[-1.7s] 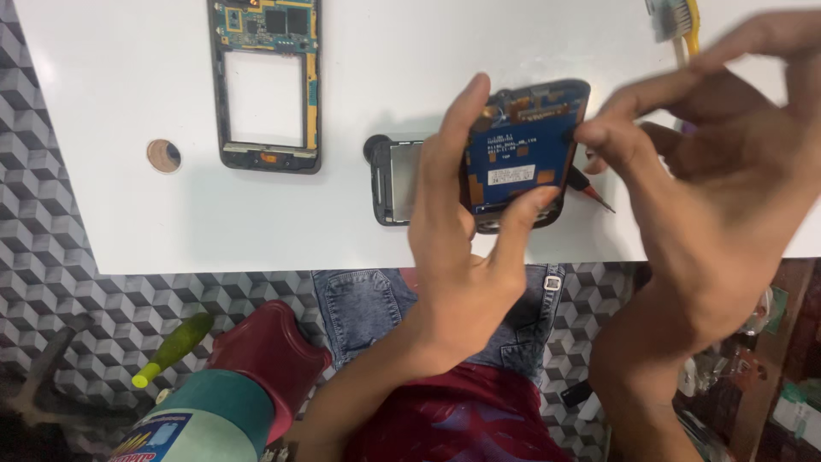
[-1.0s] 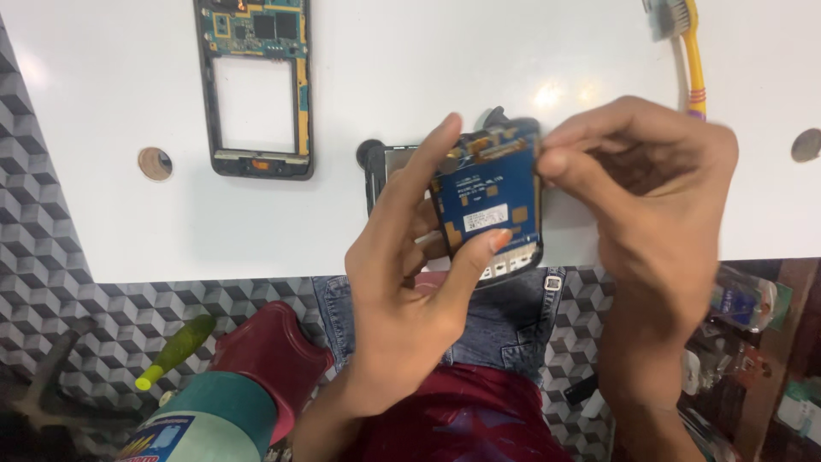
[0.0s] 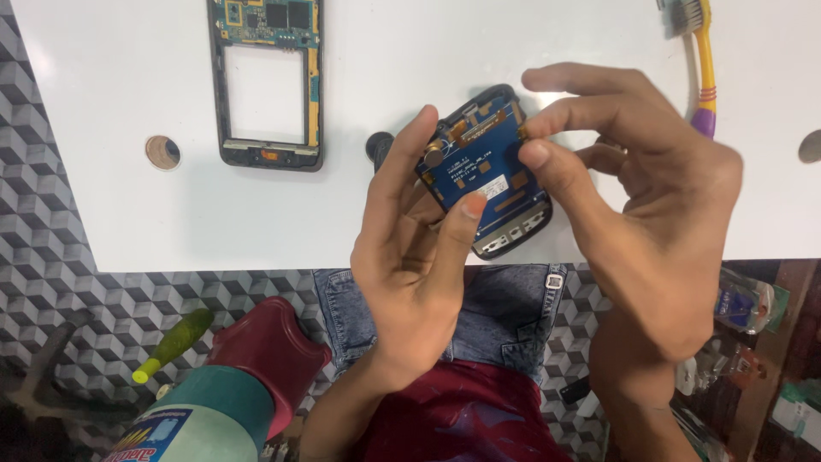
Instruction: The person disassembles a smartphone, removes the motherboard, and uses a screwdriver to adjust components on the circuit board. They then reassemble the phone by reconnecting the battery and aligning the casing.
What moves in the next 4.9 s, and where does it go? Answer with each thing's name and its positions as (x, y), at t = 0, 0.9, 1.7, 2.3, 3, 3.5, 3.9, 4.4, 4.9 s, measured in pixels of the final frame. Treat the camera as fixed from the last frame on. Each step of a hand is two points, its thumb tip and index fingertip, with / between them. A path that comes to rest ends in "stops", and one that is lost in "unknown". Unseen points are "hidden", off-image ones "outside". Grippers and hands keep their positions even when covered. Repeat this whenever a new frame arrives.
blue motherboard: (485, 173) (494, 143) (510, 165) (509, 180) (682, 128) (690, 128) (670, 145) (682, 250) (679, 301)
black phone back casing: (488, 175) (497, 145) (505, 169) (492, 180) (508, 196) (511, 206) (503, 178) (438, 137) (438, 137)
left hand: (472, 202)/(425, 127) (460, 196)/(413, 104) (499, 224)/(446, 88) (500, 238)/(459, 112) (475, 259)/(453, 116) (483, 272)/(453, 112) (492, 238)/(438, 98) (580, 294)/(556, 166) (561, 279)/(563, 201)
right hand: (528, 142)/(533, 121) (502, 249)/(532, 138) (543, 202)/(585, 104) (520, 244)/(578, 126) (681, 194)/(634, 81) (700, 189)/(639, 80) (654, 217)/(660, 76) (599, 280)/(775, 157) (633, 373)/(779, 217)

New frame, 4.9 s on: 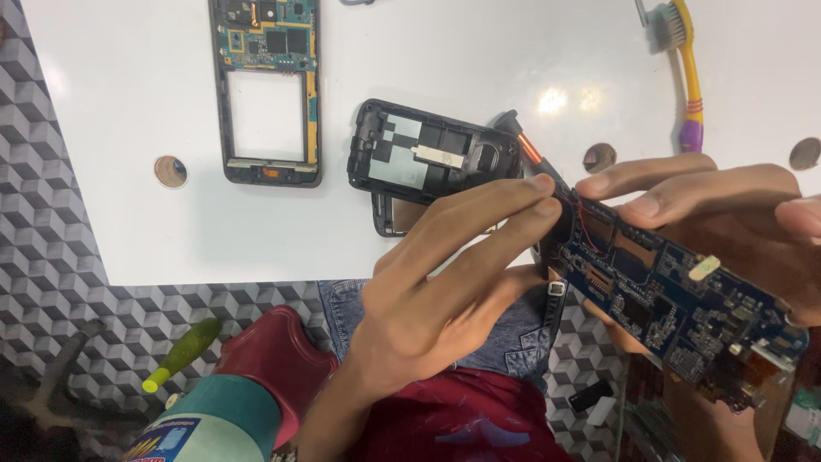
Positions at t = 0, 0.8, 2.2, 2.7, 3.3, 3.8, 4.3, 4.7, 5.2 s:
blue motherboard: (667, 302) (505, 143) (478, 169) (581, 96) (446, 158) (439, 161) (442, 155) (450, 156) (458, 159)
black phone back casing: (434, 154) (434, 154) (434, 154) (434, 154) (444, 155) (451, 156) (449, 153) (454, 154) (465, 153)
left hand: (555, 282)/(553, 208) (505, 229)/(521, 185) (494, 250)/(506, 215) (393, 223)/(310, 144) (439, 227)/(453, 104) (452, 226)/(433, 107) (477, 225)/(442, 111) (483, 219)/(459, 106) (482, 203)/(449, 91)
right hand: (629, 373)/(756, 220) (605, 173)/(610, 156) (576, 191)/(574, 156) (655, 116)/(656, 120) (532, 148)/(521, 125) (506, 225)/(503, 152) (514, 197)/(506, 91) (514, 195)/(511, 87) (517, 183)/(522, 84)

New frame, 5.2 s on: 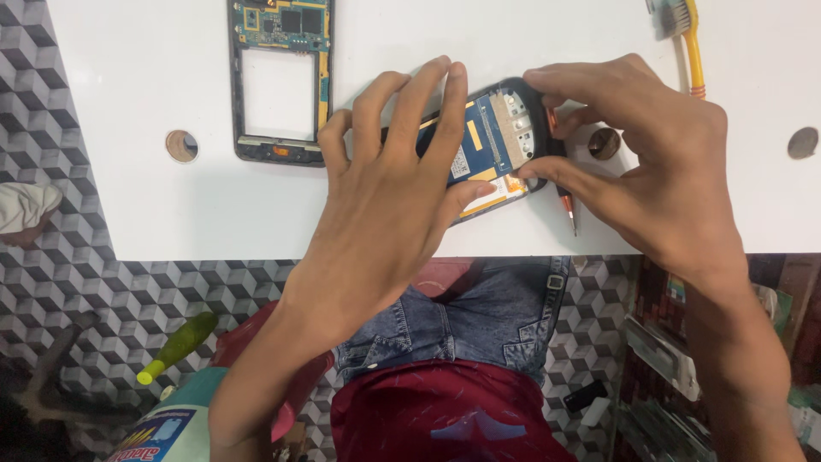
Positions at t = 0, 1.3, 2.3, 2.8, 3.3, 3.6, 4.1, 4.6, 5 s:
blue motherboard: (464, 148) (482, 164) (489, 183) hidden hidden hidden hidden (504, 235) (490, 230)
black phone back casing: (472, 141) (487, 158) (495, 173) (502, 216) (494, 208) (507, 181) (490, 228) (511, 220) (501, 219)
left hand: (486, 194)/(459, 81) (456, 180)/(436, 107) (425, 194)/(430, 150) (454, 235)/(469, 193) (494, 231)/(508, 215) (509, 290)/(520, 304) (500, 299)/(504, 295) (493, 246)/(470, 202) (494, 240)/(482, 189)
right hand: (521, 173)/(530, 74) (549, 141)/(542, 98) (541, 186)/(552, 138) (550, 250)/(555, 167) (550, 219)/(556, 204) (529, 281)/(551, 284) (528, 275)/(545, 250) (535, 228)/(563, 185) (533, 226)/(552, 180)

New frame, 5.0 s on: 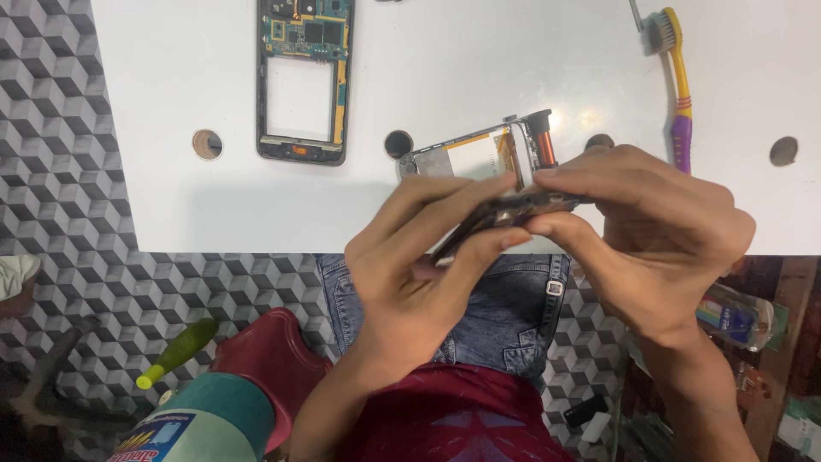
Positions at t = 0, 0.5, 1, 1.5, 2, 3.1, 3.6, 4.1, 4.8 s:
blue motherboard: (500, 221) (447, 197) (399, 175) (355, 156) (387, 165) (503, 157) stops
black phone back casing: (511, 210) (528, 231) (532, 238) (360, 156) (393, 165) (509, 156) stops
orange and black screwdriver: (545, 151) (545, 151) (545, 151) (552, 168) (584, 183) hidden hidden hidden (668, 78)
left hand: (504, 230)/(493, 180) (484, 217)/(504, 202) (501, 243)/(511, 210) (331, 170)/(283, 117) (419, 216)/(301, 100) (521, 207)/(487, 136) (508, 205)/(476, 134) (504, 205)/(469, 134) (500, 206)/(478, 132)
right hand: (541, 218)/(559, 173) (549, 220)/(554, 199) (553, 232)/(560, 202) (540, 187)/(571, 138) (589, 187)/(585, 140) (667, 131)/(681, 102) unknown

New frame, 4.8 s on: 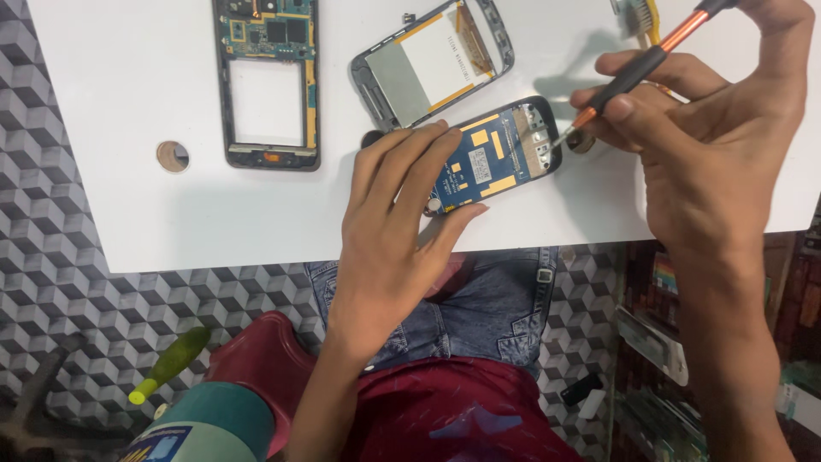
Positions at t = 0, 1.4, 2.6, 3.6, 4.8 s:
orange and black screwdriver: (641, 68) (646, 68) (658, 86) (655, 99) (655, 111)
left hand: (480, 208)/(452, 135) (476, 219)/(466, 154) (483, 224)/(466, 153) (479, 223)/(466, 153) (527, 204)/(540, 172)
right hand: (626, 99)/outside (634, 96)/(746, 9) (626, 128)/(661, 86) (624, 127)/(668, 89) (622, 130)/(630, 123)

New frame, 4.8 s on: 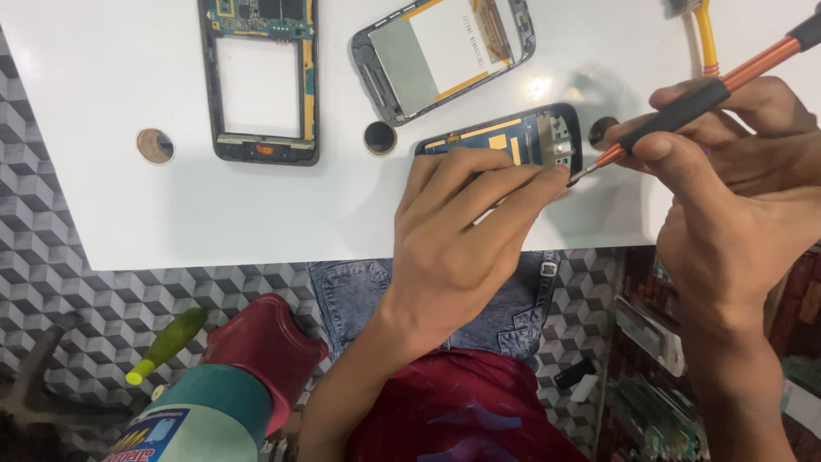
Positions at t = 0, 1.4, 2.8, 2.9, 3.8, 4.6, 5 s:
blue motherboard: (503, 145) (508, 146) (531, 168) (531, 168) (536, 166) stops
black phone back casing: (505, 142) (510, 143) (524, 156) stops
orange and black screwdriver: (693, 105) (716, 193) (692, 96) (690, 96) (672, 129) (672, 158) (717, 151)
left hand: (540, 204)/(557, 171) (559, 222)/(560, 204) (558, 210)/(536, 144) stops
right hand: (653, 125)/(663, 118) (673, 195)/(714, 167) (645, 124)/(683, 92) (643, 123)/(680, 95) (619, 152)/(680, 113) (632, 160)/(669, 116) (682, 153)/(721, 137)

